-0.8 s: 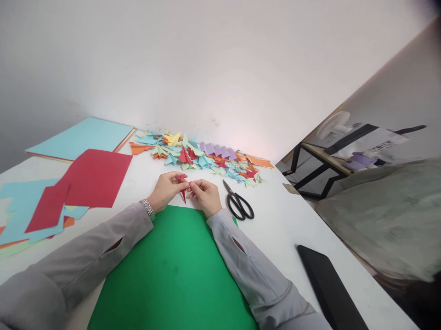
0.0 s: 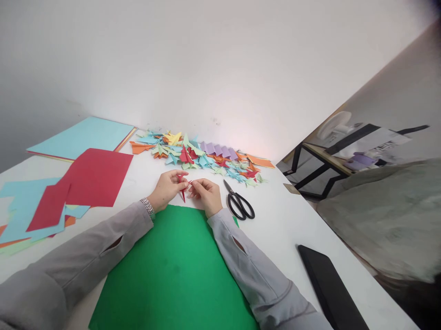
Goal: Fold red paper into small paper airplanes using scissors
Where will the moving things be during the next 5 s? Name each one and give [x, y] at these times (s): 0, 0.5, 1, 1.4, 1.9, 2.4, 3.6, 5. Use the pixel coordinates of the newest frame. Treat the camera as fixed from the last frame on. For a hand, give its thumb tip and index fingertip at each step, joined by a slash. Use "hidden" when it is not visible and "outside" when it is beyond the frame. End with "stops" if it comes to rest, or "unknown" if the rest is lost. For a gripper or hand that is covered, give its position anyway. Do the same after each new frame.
left hand: [191, 185]/[189, 175] [191, 186]/[188, 175] [188, 179]/[185, 172] [190, 180]/[185, 173] [189, 180]/[186, 174] [190, 182]/[187, 174] [194, 190]/[190, 173] [183, 165]/[187, 171]

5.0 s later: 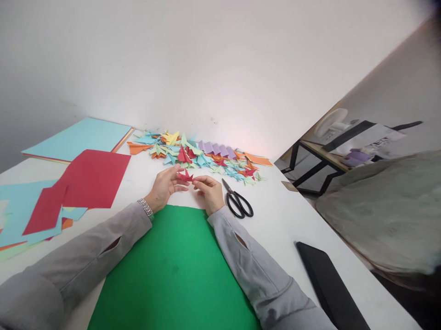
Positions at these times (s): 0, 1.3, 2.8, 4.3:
left hand: [181, 165]/[184, 170] [188, 179]/[182, 170] [190, 182]/[186, 172] [187, 181]/[189, 181]

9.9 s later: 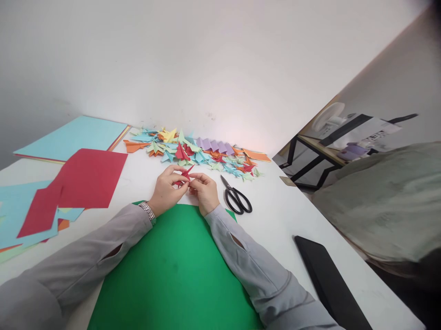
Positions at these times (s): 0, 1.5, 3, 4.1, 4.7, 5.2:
right hand: [190, 183]/[190, 176] [186, 186]/[190, 182] stops

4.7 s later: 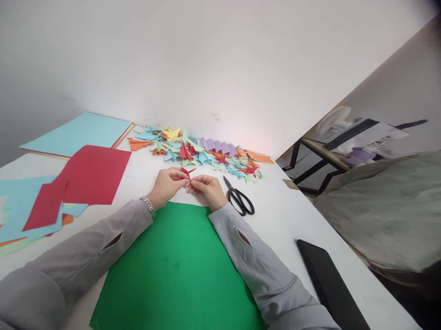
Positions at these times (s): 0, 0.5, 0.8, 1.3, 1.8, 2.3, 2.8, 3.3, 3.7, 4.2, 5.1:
left hand: [191, 180]/[190, 179] [192, 181]/[190, 179] [191, 180]/[189, 179] [192, 180]/[190, 179] [189, 181]/[190, 178] [187, 182]/[189, 180] [188, 177]/[186, 175] [189, 179]/[187, 175] [191, 181]/[189, 176] [191, 181]/[186, 180] [190, 177]/[180, 176]
right hand: [189, 181]/[190, 183] [189, 180]/[190, 183] [188, 181]/[190, 184] [190, 179]/[190, 183] [188, 179]/[188, 183] [188, 179]/[192, 185] [194, 174]/[192, 180] [192, 177]/[191, 179] [189, 179]/[190, 182] [192, 175]/[194, 182] [196, 174]/[195, 181]

